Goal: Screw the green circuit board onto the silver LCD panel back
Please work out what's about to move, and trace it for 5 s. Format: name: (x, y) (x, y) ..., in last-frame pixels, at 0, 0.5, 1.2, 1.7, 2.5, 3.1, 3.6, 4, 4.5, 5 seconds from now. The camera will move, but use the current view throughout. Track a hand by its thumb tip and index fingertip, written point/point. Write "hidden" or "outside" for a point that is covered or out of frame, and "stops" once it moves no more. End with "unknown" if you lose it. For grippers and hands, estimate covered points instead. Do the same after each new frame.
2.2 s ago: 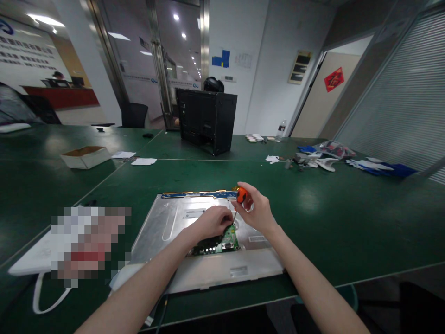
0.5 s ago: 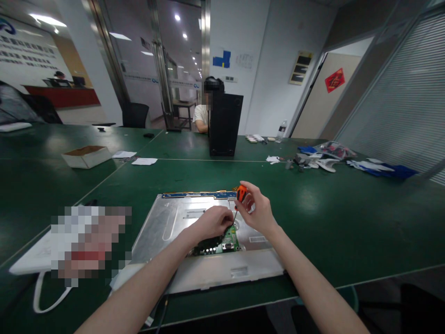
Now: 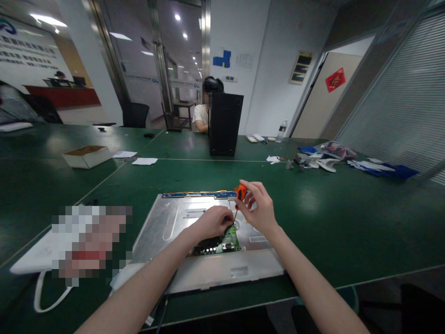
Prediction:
right hand: (239, 201)/(240, 183) (239, 201)/(240, 185) (238, 200)/(240, 185) (241, 200)/(242, 182) (241, 200)/(241, 183) (242, 198)/(241, 185) (239, 200)/(248, 189) (241, 200)/(242, 187) (238, 202)/(244, 190) (243, 200)/(240, 186)

